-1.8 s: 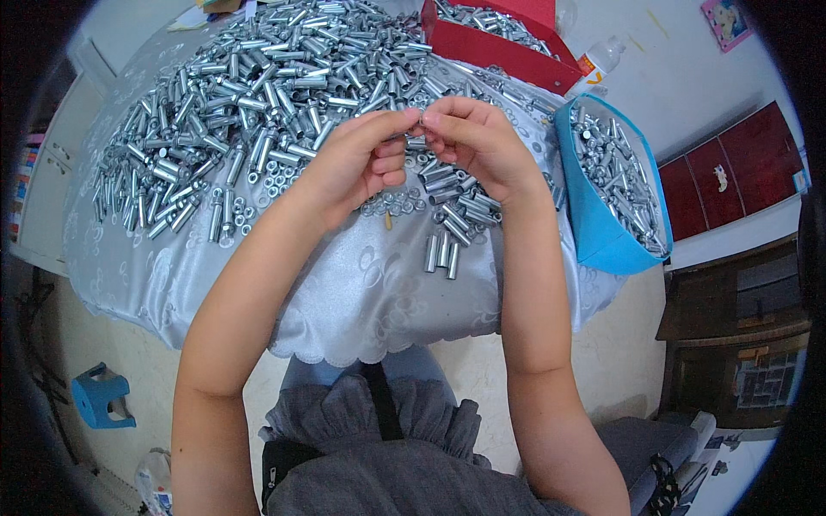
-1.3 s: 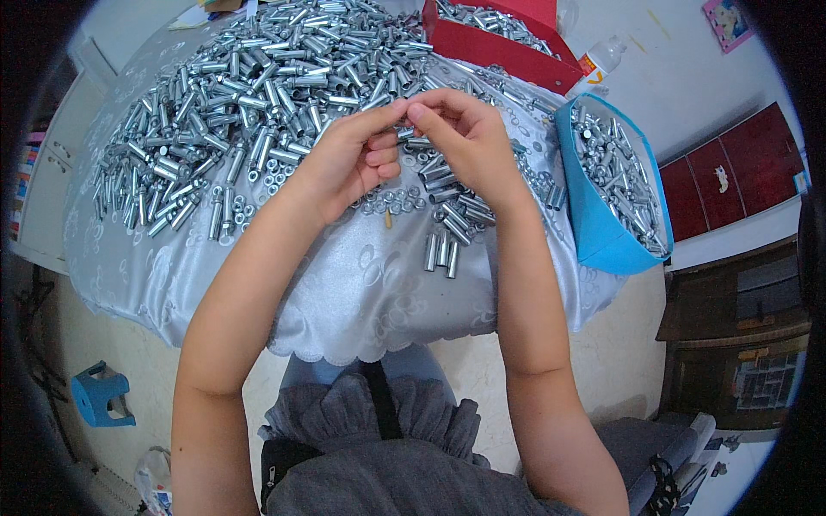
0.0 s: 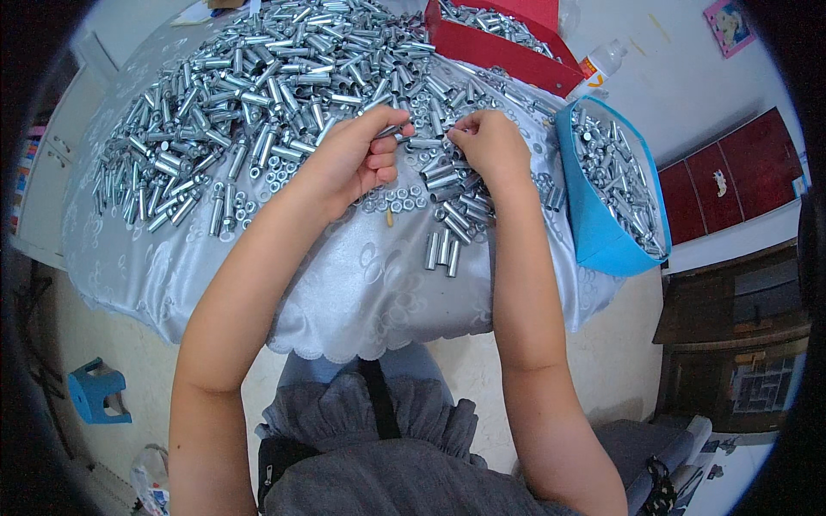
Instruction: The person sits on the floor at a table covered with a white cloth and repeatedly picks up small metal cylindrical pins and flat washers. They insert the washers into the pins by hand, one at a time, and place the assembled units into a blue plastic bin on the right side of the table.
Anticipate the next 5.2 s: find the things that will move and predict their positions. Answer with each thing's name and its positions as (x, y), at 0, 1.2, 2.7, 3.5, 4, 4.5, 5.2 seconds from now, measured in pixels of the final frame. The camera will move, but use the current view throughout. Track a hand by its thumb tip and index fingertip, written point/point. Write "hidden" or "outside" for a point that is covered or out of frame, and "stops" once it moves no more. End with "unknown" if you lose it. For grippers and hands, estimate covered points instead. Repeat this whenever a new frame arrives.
silver hex nut: (450, 132) (407, 113) (406, 117) (406, 127) (411, 125) (412, 131) (414, 138)
left hand: (402, 115)/(406, 131) (390, 105)/(391, 124) (378, 97)/(390, 116) (384, 100)/(396, 121) (388, 100)/(397, 123) (396, 106)/(395, 128) (400, 117)/(405, 131)
right hand: (454, 137)/(463, 135) (412, 122)/(407, 109) (406, 133)/(407, 108) (415, 138)/(417, 124) (408, 139)/(418, 131) (400, 127)/(411, 155) (413, 130)/(432, 148)

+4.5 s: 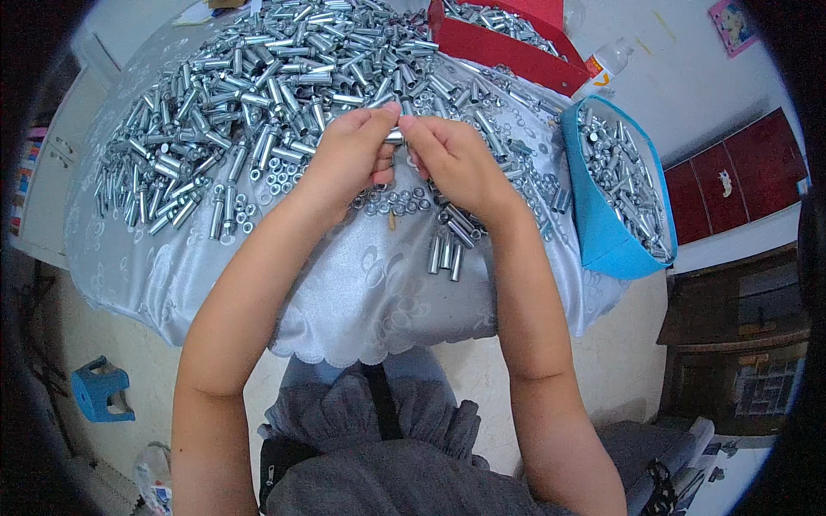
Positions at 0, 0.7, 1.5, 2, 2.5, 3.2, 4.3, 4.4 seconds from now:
silver sleeve anchor bolt: (395, 135) (402, 139) (412, 160) (316, 78) hidden hidden hidden hidden
silver sleeve anchor bolt: hidden hidden hidden (388, 146) (388, 146) (383, 140) (379, 132) (380, 131)
left hand: (398, 106)/(398, 129) (403, 117)/(407, 131) (441, 174)/(440, 168) (302, 68)/(305, 80) (396, 155)/(389, 125) (393, 155)/(399, 122) (388, 144)/(393, 104) (389, 144)/(394, 104)
right hand: (403, 128)/(414, 156) (415, 131)/(435, 149) (498, 70)/(492, 109) (502, 73)/(496, 104) (519, 75)/(512, 101) (552, 88)/(538, 101) (541, 88)/(528, 100) (534, 87)/(522, 100)

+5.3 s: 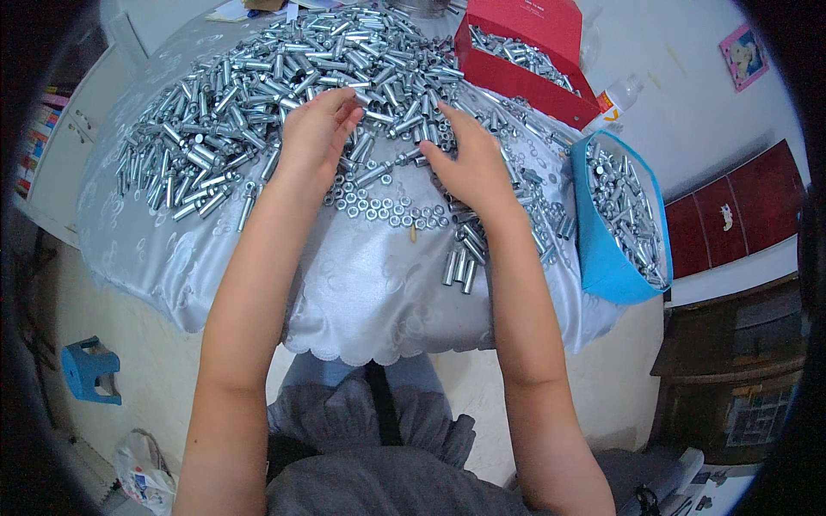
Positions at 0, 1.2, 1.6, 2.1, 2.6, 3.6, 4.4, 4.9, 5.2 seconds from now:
silver sleeve anchor bolt: (360, 103) (393, 124) (392, 128) (392, 125) (420, 115) (434, 115) (417, 136) stops
left hand: (348, 89)/(350, 90) (391, 110)/(379, 103) (390, 111)/(378, 104) (394, 111)/(375, 100) (407, 131)/(396, 100) (424, 128)/(415, 87) (414, 118)/(397, 99) stops
right hand: (428, 143)/(445, 106) (441, 173)/(442, 161) (433, 192)/(433, 165) (423, 172)/(443, 156) (446, 151)/(449, 126) (462, 131)/(457, 106) (448, 155)/(446, 144) (450, 159)/(455, 153) (454, 152)/(457, 150)

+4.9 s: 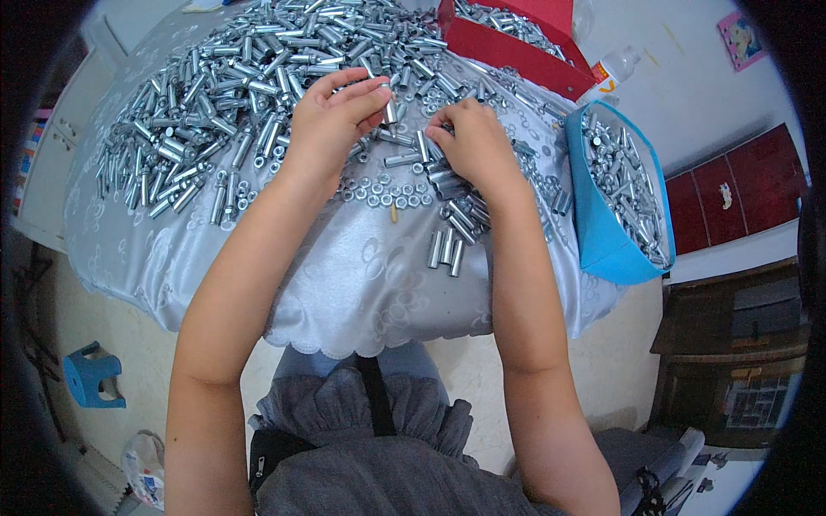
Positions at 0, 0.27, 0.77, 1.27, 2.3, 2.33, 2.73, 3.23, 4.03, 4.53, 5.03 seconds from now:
left hand: (384, 89)/(367, 74) (382, 89)/(367, 74) (381, 88)/(364, 73) (387, 93)/(370, 78) (386, 92)/(370, 78) (386, 92)/(370, 79) (387, 92)/(371, 78) (383, 90)/(368, 77) (379, 91)/(365, 79) (374, 90)/(362, 81) (362, 83)/(358, 80)
right hand: (434, 133)/(439, 126) (438, 125)/(441, 123) (438, 139)/(441, 129) (420, 131)/(421, 122) (414, 141)/(422, 131) (415, 141)/(422, 131) (416, 134)/(423, 125) (437, 125)/(449, 114) (409, 144)/(404, 133) (407, 143)/(409, 136) (393, 130)/(396, 121)

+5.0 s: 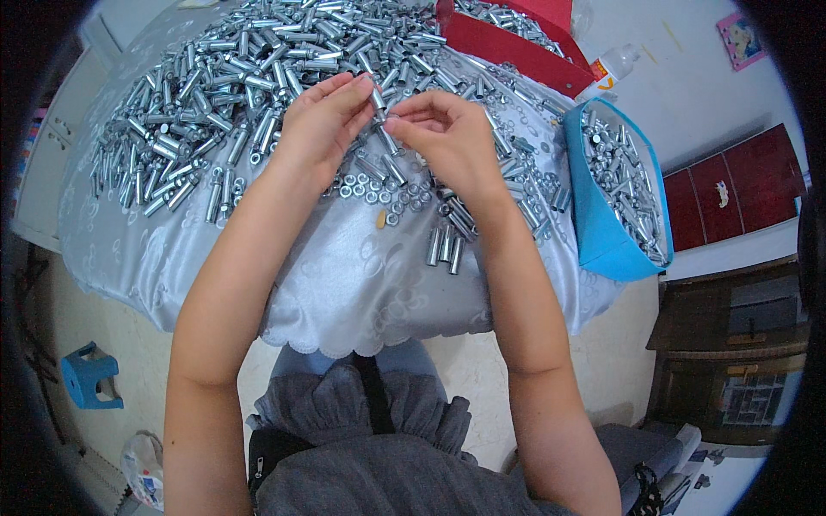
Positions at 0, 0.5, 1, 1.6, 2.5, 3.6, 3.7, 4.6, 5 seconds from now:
silver sleeve anchor bolt: (377, 98) (381, 90) (384, 85) (415, 87) (412, 109) (376, 92) (376, 94) (391, 109) (385, 108)
silver hex nut: hidden hidden hidden hidden hidden (435, 134) (433, 135) (409, 96) (402, 101)
left hand: (361, 78)/(357, 75) (379, 76)/(358, 54) (378, 69)/(357, 46) (391, 88)/(382, 79) (394, 71)/(421, 102) (383, 70)/(403, 84) (383, 72)/(402, 89) (397, 93)/(389, 115) (386, 84)/(393, 110)
right hand: (392, 125)/(396, 116) (391, 113)/(385, 113) (403, 109)/(391, 101) (441, 87)/(439, 77) (440, 92)/(441, 71) (435, 140)/(442, 133) (433, 145)/(443, 136) (415, 108)/(410, 90) (411, 113)/(408, 97)

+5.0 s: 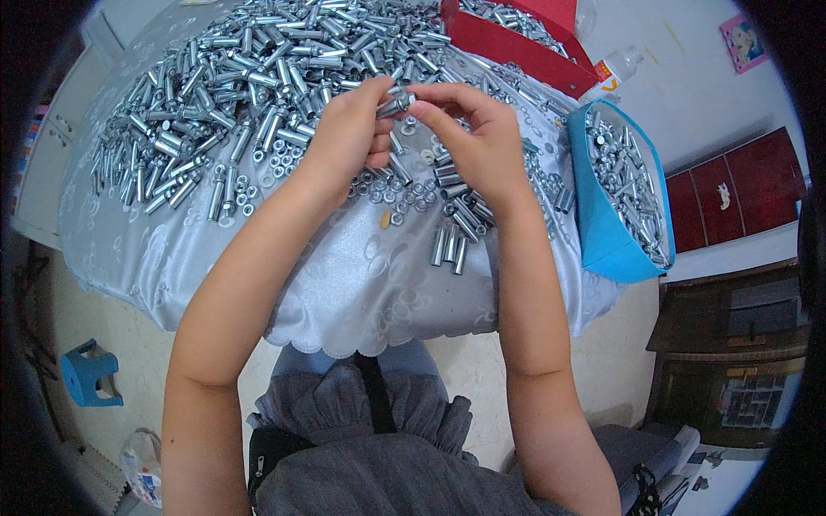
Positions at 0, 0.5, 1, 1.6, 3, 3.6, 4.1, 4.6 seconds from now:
silver sleeve anchor bolt: (390, 107) (393, 108) (393, 109) (394, 111) (400, 102) (413, 96) (356, 31) hidden
silver hex nut: (407, 99) (408, 103) (408, 106) (409, 109) hidden (437, 84) hidden hidden
left hand: (391, 82)/(398, 109) (391, 79)/(392, 110) (394, 84)/(392, 106) (396, 84)/(391, 108) (396, 82)/(396, 101) (429, 101)/(411, 98) (386, 60)/(361, 49) (391, 145)/(403, 128)
right hand: (416, 112)/(413, 96) (419, 113)/(424, 101) (423, 125)/(423, 100) (421, 131)/(419, 105) (408, 110)/(416, 131) (472, 68)/(456, 120) (567, 76)/(519, 96) (558, 77)/(523, 95)

